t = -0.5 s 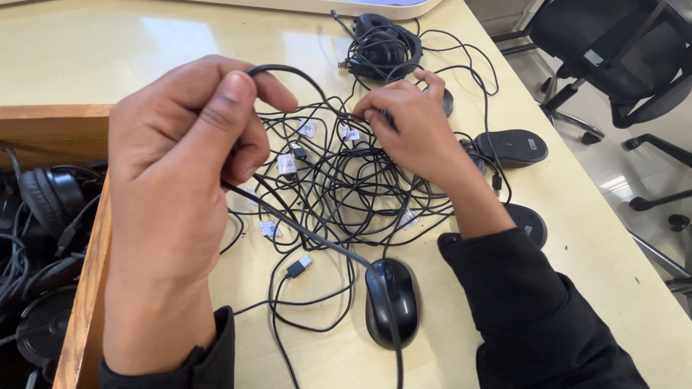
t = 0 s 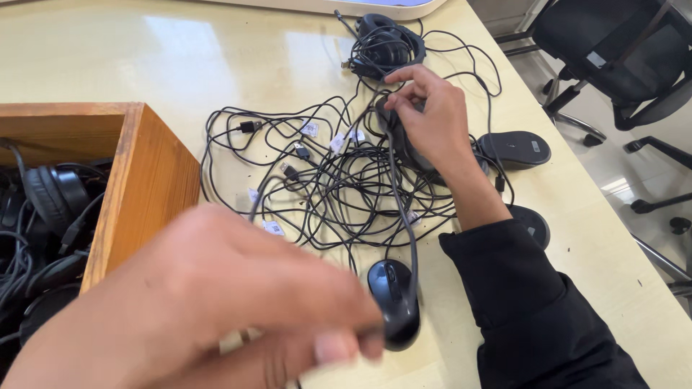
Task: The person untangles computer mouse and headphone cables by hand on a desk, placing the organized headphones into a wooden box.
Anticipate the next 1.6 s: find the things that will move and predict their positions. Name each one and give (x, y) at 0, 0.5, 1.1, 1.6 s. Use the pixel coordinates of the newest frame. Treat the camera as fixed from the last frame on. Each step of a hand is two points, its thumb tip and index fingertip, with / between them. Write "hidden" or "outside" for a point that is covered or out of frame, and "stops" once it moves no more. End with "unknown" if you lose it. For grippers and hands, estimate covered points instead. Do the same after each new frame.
dark gray cable: (407, 221) (410, 245) (478, 267) (410, 269)
left hand: (336, 332)/(336, 328) outside (441, 253)/(446, 266) (357, 136)/(368, 151)
right hand: (393, 98)/(388, 82) (389, 104)/(398, 95) (398, 91)/(394, 103) (384, 184)/(367, 179)

